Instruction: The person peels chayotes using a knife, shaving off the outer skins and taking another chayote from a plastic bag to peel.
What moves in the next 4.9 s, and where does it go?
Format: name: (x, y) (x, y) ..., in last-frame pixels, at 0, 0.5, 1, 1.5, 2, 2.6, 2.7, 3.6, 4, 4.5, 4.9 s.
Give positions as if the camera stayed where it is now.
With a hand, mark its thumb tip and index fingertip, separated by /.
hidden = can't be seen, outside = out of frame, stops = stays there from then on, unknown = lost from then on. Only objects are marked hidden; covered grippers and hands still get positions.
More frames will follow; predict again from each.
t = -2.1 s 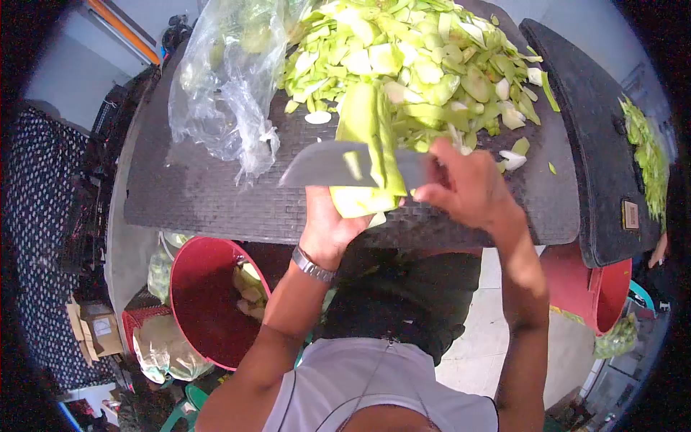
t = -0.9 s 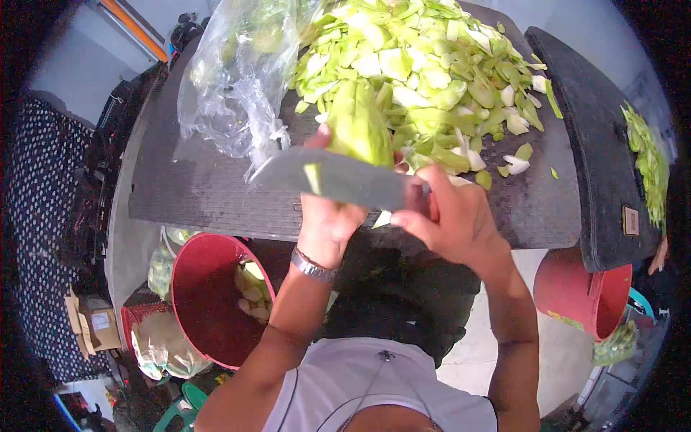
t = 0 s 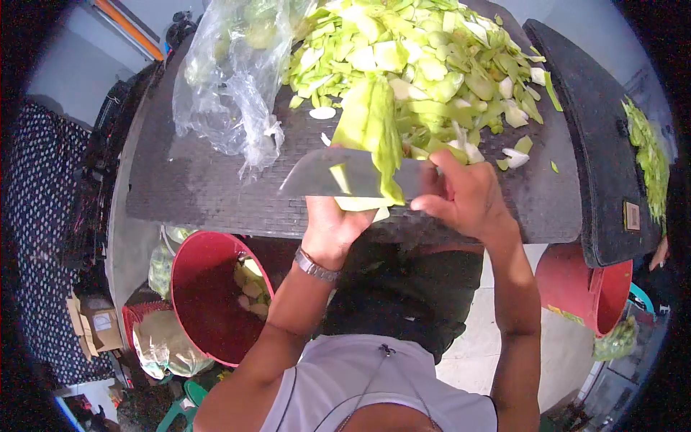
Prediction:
pale green chayote: (365, 143) (374, 168) (373, 155) (375, 177) (366, 153) (375, 152) (373, 152) (358, 154) (355, 162) (370, 147) (367, 129)
knife with red handle: (378, 176) (389, 132) (368, 150) (415, 116) (444, 80) (356, 215) (360, 203) (374, 181) (387, 156) (376, 161) (366, 166)
left hand: (321, 143)/(364, 123) (325, 152)/(385, 133) (331, 160)/(367, 138) (341, 176)/(391, 153) (314, 149)/(368, 125) (344, 136)/(379, 124) (343, 139)/(377, 127) (317, 142)/(359, 127) (310, 155)/(359, 134) (330, 118)/(381, 107) (340, 116)/(379, 111)
right hand: (408, 209)/(437, 177) (419, 164)/(445, 149) (410, 177)/(437, 165) (432, 150)/(456, 142) (463, 126)/(470, 139) (385, 244)/(418, 200) (395, 230)/(429, 189) (409, 208)/(432, 178) (418, 179)/(440, 150) (480, 86)/(485, 109) (399, 201)/(430, 167)

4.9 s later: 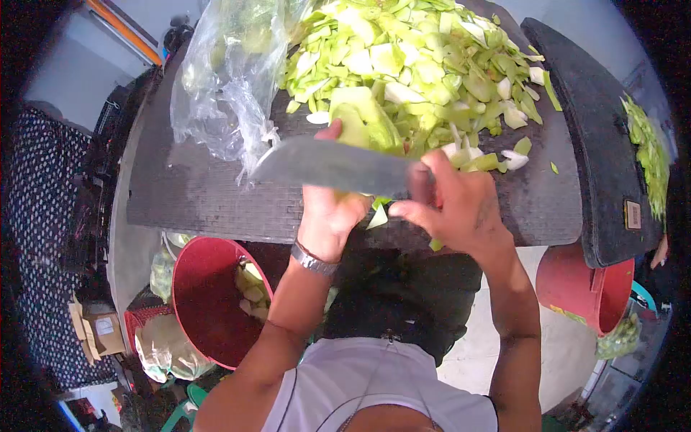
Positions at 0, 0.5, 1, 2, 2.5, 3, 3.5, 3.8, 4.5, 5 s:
pale green chayote: (363, 135) (363, 142) (362, 146) (366, 160) (332, 154) (348, 130) (356, 140) (357, 155) (363, 166) (364, 172)
knife with red handle: (362, 173) (376, 173) (387, 155) (407, 122) (441, 77) (337, 182) (355, 192) (418, 115) (419, 108) (433, 101)
left hand: (335, 122)/(375, 116) (332, 131)/(363, 121) (322, 128)/(364, 113) (319, 146)/(381, 131) (279, 145)/(339, 120) (313, 129)/(353, 115) (319, 138)/(360, 124) (308, 136)/(357, 126) (323, 153)/(369, 144) (320, 154)/(370, 146)
right hand: (396, 207)/(427, 172) (403, 202)/(437, 174) (442, 135)/(456, 143) (435, 148)/(458, 136) (460, 103)/(484, 113) (373, 215)/(415, 179) (396, 216)/(429, 182) (444, 161)/(467, 155) (442, 148)/(462, 145) (450, 134)/(468, 131)

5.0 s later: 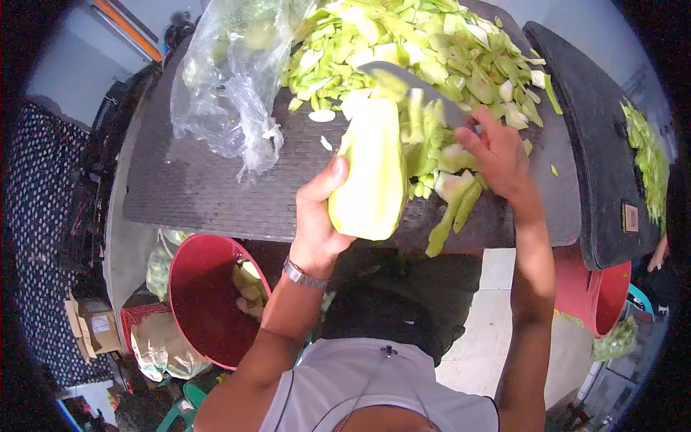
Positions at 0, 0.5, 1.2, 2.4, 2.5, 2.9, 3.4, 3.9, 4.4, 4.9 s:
pale green chayote: (368, 171) (355, 149) (363, 141) (376, 154) (375, 145) (380, 170) (379, 145) (377, 142) (375, 161) (393, 153)
knife with red handle: (437, 102) (467, 118) (362, 189) (375, 167) (366, 192) (407, 132) (362, 215) (380, 190) (378, 180) (375, 205)
left hand: (325, 152)/(374, 145) (315, 128)/(354, 119) (322, 134)/(369, 127) (330, 166)/(371, 136) (316, 156)/(374, 131) (314, 164)/(383, 138) (326, 142)/(398, 125) (321, 156)/(384, 128) (313, 167)/(380, 139) (350, 169)/(400, 142)
right hand: (454, 134)/(472, 132) (487, 107)/(427, 129) (388, 233)/(423, 185) (417, 214)/(436, 171) (408, 230)/(435, 176) (434, 186)/(450, 158) (394, 251)/(432, 186) (414, 231)/(444, 177) (422, 214)/(445, 163) (410, 224)/(442, 150)

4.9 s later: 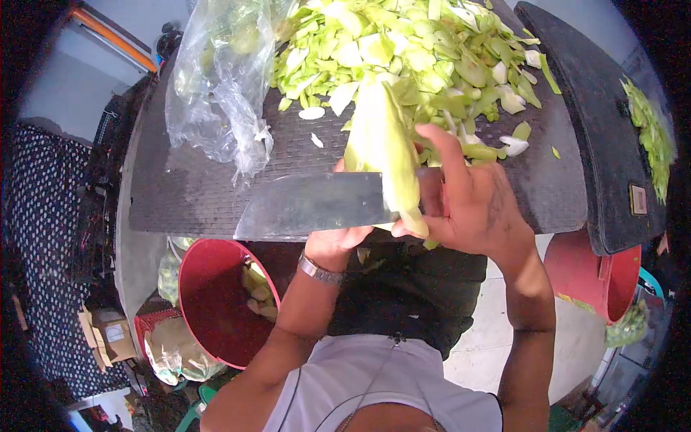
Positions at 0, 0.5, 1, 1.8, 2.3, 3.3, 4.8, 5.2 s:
pale green chayote: (376, 146) (379, 171) (347, 149) (326, 71) (327, 80) (320, 82) (316, 71) (315, 71)
knife with red handle: (356, 201) (378, 134) (423, 89) (539, 132) stops
left hand: (332, 166)/(384, 134) (340, 180)/(390, 140) (293, 140)/(374, 113) (303, 48)/(325, 43) (311, 52)/(339, 44) (303, 47)/(336, 39) (297, 51)/(326, 49) (294, 55)/(327, 51)
right hand: (399, 218)/(427, 139) (420, 172)/(440, 121) (446, 109)/(465, 103) (515, 188)/(524, 176) (376, 274)/(356, 259) (409, 304)/(404, 286) (433, 288)/(429, 285) (472, 263)/(462, 248)

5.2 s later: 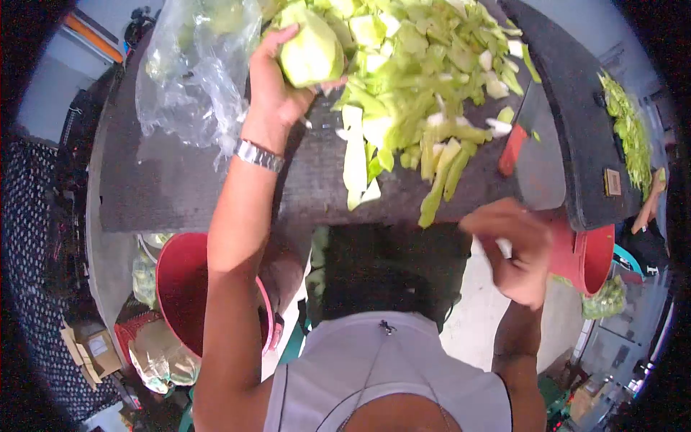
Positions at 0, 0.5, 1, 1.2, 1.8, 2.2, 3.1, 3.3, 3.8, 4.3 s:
pale green chayote: (310, 48) (310, 49) (309, 49) (307, 48) (306, 48) (282, 39) (294, 37) (287, 44) (298, 46) (318, 47)
pile of green peels: (419, 65) (419, 65) (419, 65) (419, 65) (406, 45) (414, 29) (406, 21) stops
left hand: (291, 30)/(322, 29) (294, 27)/(320, 26) (289, 26)/(319, 26) (286, 24)/(318, 25) (285, 25)/(314, 22) (252, 22)/(288, 14) (252, 20)/(295, 9) (252, 26)/(294, 14) (262, 20)/(313, 13) (284, 22)/(334, 15)
right hand: (475, 238)/(468, 223) (415, 279)/(407, 270) (397, 280)/(397, 272) (429, 220)/(431, 197) (334, 139)/(382, 73) (318, 37)/(335, 1) (332, 190)/(329, 170) (350, 121)/(360, 92) (365, 88)/(376, 69) (511, 129)/(533, 131)

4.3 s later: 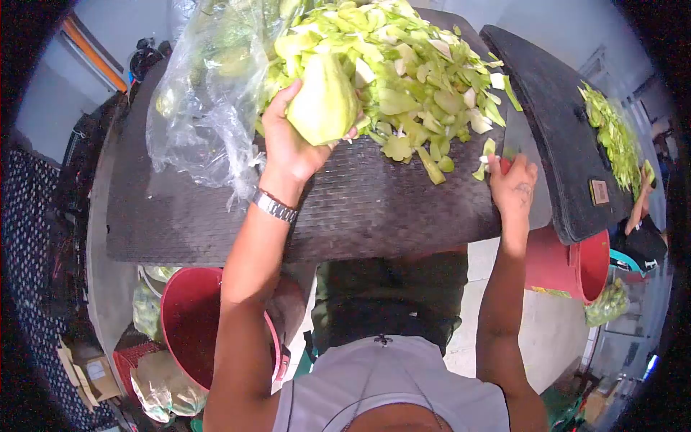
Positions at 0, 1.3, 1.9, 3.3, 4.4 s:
pale green chayote: (323, 102) (326, 110) (336, 114) (342, 109) (331, 93)
knife with red handle: (512, 149) (316, 158) (344, 100) (335, 130) (390, 73)
left hand: (294, 79)/(336, 71) (301, 87)/(329, 83) (302, 93)/(326, 83) (318, 89)/(341, 74) (308, 84)/(330, 76)
right hand: (494, 161)/(515, 160) (335, 188)/(374, 156) (366, 131)/(399, 120) (361, 151)/(387, 124) (402, 97)/(424, 107)

